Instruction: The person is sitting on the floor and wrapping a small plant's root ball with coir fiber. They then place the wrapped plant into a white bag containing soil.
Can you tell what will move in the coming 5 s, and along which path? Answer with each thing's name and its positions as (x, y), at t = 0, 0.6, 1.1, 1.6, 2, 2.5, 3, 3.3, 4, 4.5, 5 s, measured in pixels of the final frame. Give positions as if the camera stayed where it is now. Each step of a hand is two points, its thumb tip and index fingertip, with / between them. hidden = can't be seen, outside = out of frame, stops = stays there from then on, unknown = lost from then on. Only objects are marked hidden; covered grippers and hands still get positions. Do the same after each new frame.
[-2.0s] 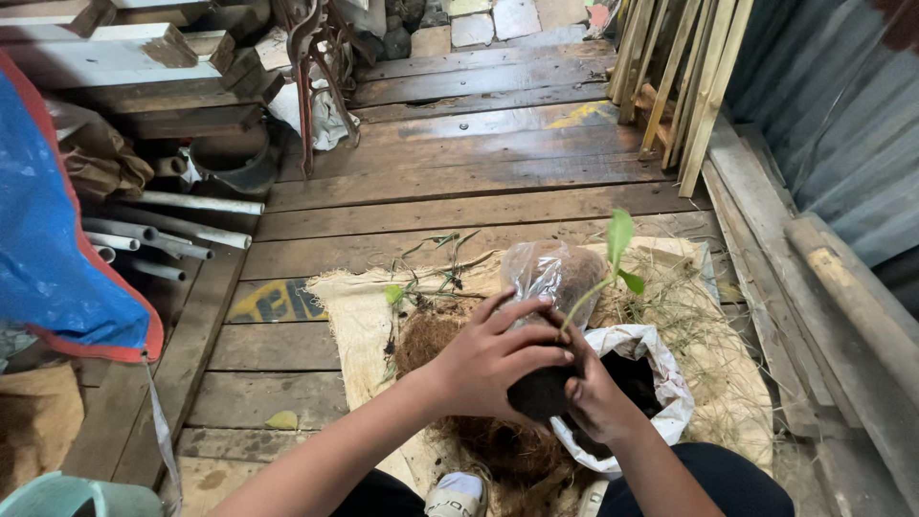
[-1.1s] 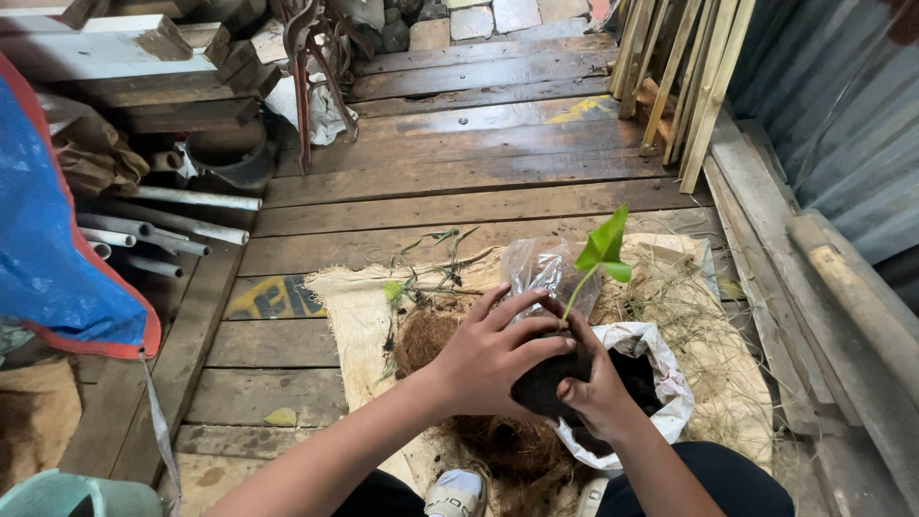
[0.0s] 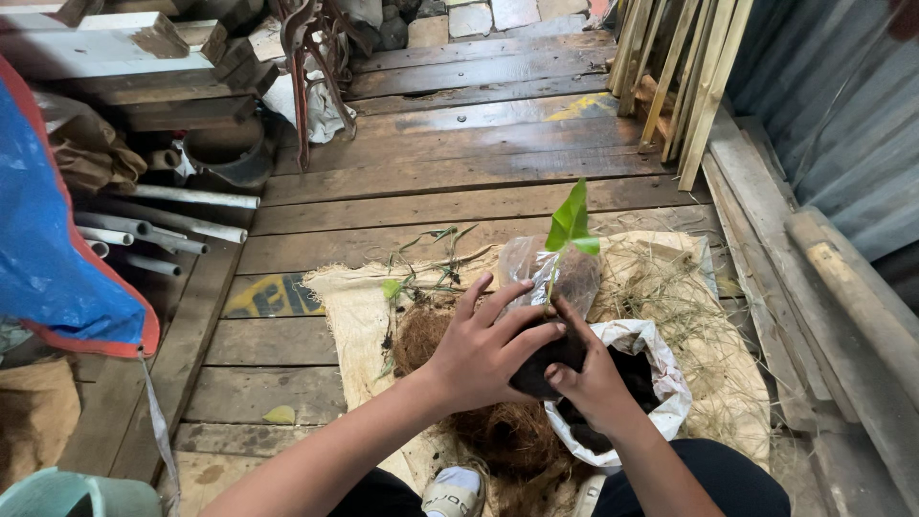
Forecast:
dark soil ball with green seedling: (549, 356) (544, 339) (550, 339) (533, 349) (548, 349) (539, 343) (533, 334) (523, 313) (555, 344) (549, 358) (550, 359)
left hand: (548, 395)/(556, 327) (545, 375)/(546, 312) (550, 387)/(559, 321) (539, 401)/(540, 309) (556, 398)/(553, 310) (542, 386)/(545, 314) (541, 389)/(537, 297) (485, 266)/(526, 280) (508, 303)/(562, 309) (511, 318)/(556, 327) (514, 320)/(555, 332)
right hand: (550, 371)/(554, 297) (521, 374)/(555, 289) (527, 368)/(552, 299) (588, 341)/(547, 309) (595, 362)/(545, 322) (535, 365)/(543, 309) (557, 334)/(554, 301) (576, 316)/(560, 280) (609, 415)/(615, 393) (587, 420)/(581, 398) (607, 383)/(613, 369)

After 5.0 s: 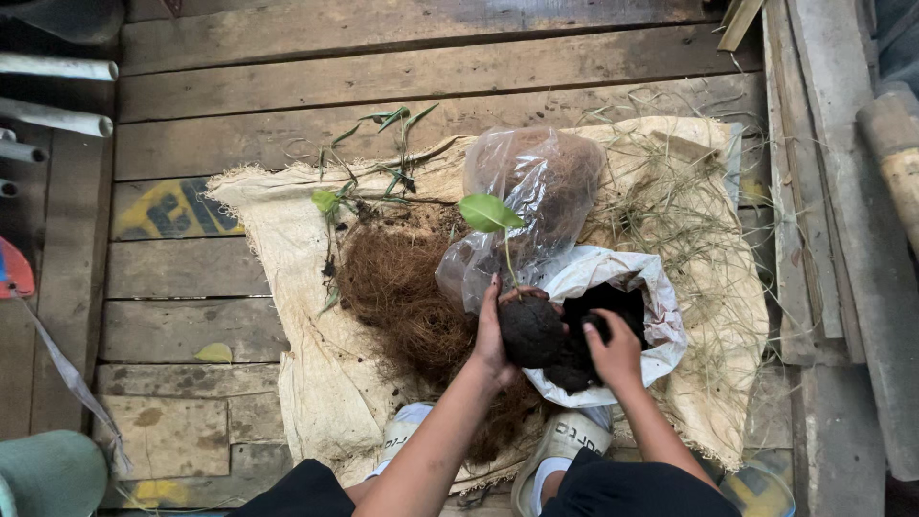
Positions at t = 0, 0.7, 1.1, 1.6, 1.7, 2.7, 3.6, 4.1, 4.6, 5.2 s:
dark soil ball with green seedling: (530, 329) (527, 328) (545, 330) (569, 364) (563, 378) (548, 370) (540, 385) (558, 361) (576, 360) (558, 376)
left hand: (491, 280)/(539, 296) (489, 278)/(537, 293) (511, 280)/(549, 299) (526, 293)/(560, 307) (515, 302)/(563, 317) (482, 310)/(543, 302) (494, 350)/(497, 293) (501, 339)/(532, 308) (555, 400)/(553, 314) (521, 424)/(541, 341)
right hand: (589, 327)/(597, 312) (613, 325)/(611, 322) (637, 333)/(630, 315) (594, 395)/(589, 376) (595, 409)/(577, 393) (611, 374)/(579, 296) (548, 399)/(554, 327) (572, 380)/(585, 321) (592, 368)/(612, 309) (574, 382)/(589, 325)

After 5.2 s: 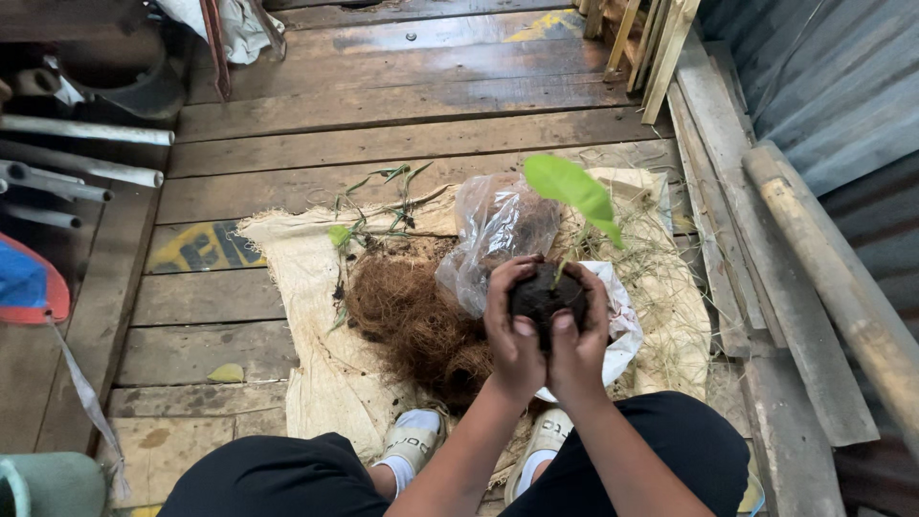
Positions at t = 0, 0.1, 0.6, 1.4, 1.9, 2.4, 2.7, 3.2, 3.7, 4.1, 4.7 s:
dark soil ball with green seedling: (547, 299) (540, 300) (554, 303) (542, 290) (540, 288) (532, 289) (532, 293) (557, 299) (567, 292) (560, 288) (551, 291)
left hand: (522, 318)/(532, 271) (518, 307)/(526, 271) (549, 310)/(539, 281) (514, 276)/(523, 251) (539, 289)/(523, 252) (492, 267)/(523, 248) (495, 261)/(523, 242) (536, 285)/(544, 249) (535, 292)/(540, 239) (588, 319)/(549, 251) (571, 306)/(548, 257)
right hand: (560, 306)/(568, 269) (561, 310)/(559, 268) (569, 311)/(570, 279) (569, 286)/(574, 248) (580, 290)/(578, 243) (579, 302)/(562, 248) (562, 290)/(553, 255) (589, 283)/(572, 257) (637, 279)/(586, 248) (662, 292)/(591, 235) (601, 289)/(578, 248)

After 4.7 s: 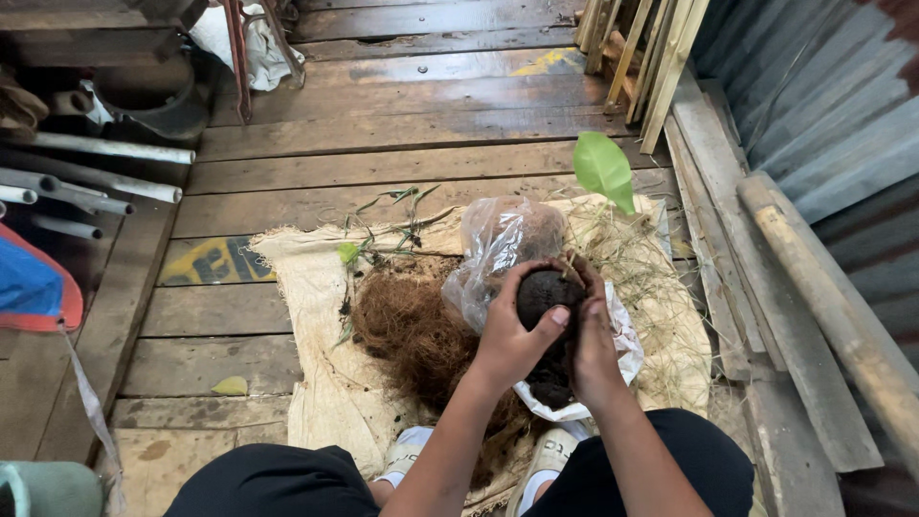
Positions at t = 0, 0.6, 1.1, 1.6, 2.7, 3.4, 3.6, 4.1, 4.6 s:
dark soil ball with green seedling: (550, 300) (550, 311) (567, 317) (562, 311) (542, 311) (553, 313) (567, 314) (603, 293) (646, 328)
left hand: (568, 313)/(547, 269) (558, 313)/(548, 275) (575, 326)/(555, 284) (593, 341)/(548, 272) (508, 282)/(536, 272) (527, 293)/(541, 273) (548, 307)/(553, 273) (501, 277)/(531, 234) (491, 327)/(489, 310)
right hand: (596, 298)/(575, 263) (586, 307)/(559, 274) (619, 301)/(583, 261) (647, 298)/(591, 250) (538, 335)/(569, 268) (554, 331)/(574, 271) (627, 314)/(586, 261) (622, 307)/(621, 257) (638, 334)/(651, 297)

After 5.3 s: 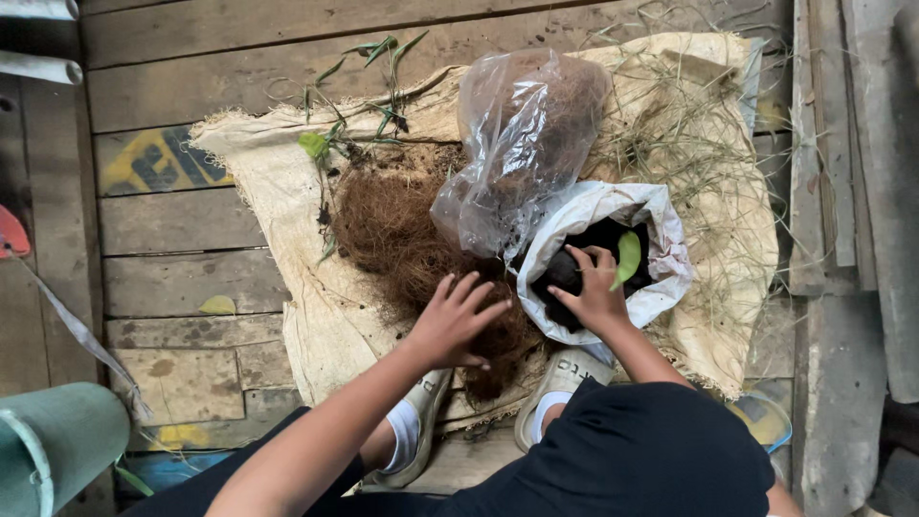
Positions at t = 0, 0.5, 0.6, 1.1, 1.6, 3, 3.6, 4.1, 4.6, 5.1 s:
dark soil ball with green seedling: (572, 271) (568, 273) (550, 291) stops
clump of brown coir fiber: (467, 302) (467, 302) (467, 302) (467, 302) (467, 302) (447, 249) (401, 222) (415, 247) (442, 214) (416, 243)
left hand: (482, 365)/(507, 301) (477, 321)/(486, 307) (480, 321)/(489, 307) (468, 327)/(485, 290) (439, 304)/(456, 283) (396, 204)/(394, 184) (345, 233)/(335, 173) (389, 301)/(371, 198) (392, 318)/(334, 175) (381, 274)/(390, 233)
right hand: (553, 292)/(571, 248) (567, 308)/(590, 244) (585, 315)/(599, 262) (582, 314)/(585, 261) (481, 340)/(476, 276) (495, 252)/(495, 221) (437, 222)/(481, 125) (469, 262)/(465, 230) (496, 210)/(503, 171) (442, 277)/(432, 201)

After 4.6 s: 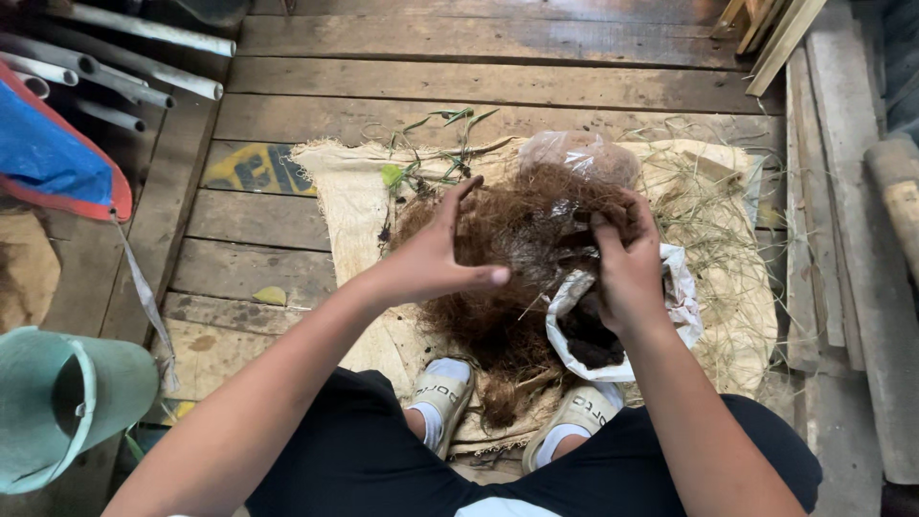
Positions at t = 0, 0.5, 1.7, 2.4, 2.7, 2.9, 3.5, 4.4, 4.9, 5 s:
clump of brown coir fiber: (543, 223) (516, 244) (518, 223) (528, 222) (525, 221) (524, 225) (529, 241) (520, 237) (515, 249) (515, 256)
left hand: (508, 282)/(472, 177) (491, 260)/(498, 232) (493, 244)/(496, 193) (513, 256)/(508, 205) (514, 250)/(486, 179) (500, 235)/(490, 141) (512, 261)/(502, 177) (502, 256)/(491, 194) (480, 266)/(512, 229) (491, 272)/(514, 233)
right hand: (595, 218)/(602, 192) (539, 270)/(543, 207) (538, 236)/(557, 201) (539, 238)/(564, 200) (536, 239)/(539, 220) (531, 243)/(533, 223) (538, 236)/(544, 224) (535, 242)/(538, 225) (519, 274)/(531, 223) (521, 270)/(529, 232)

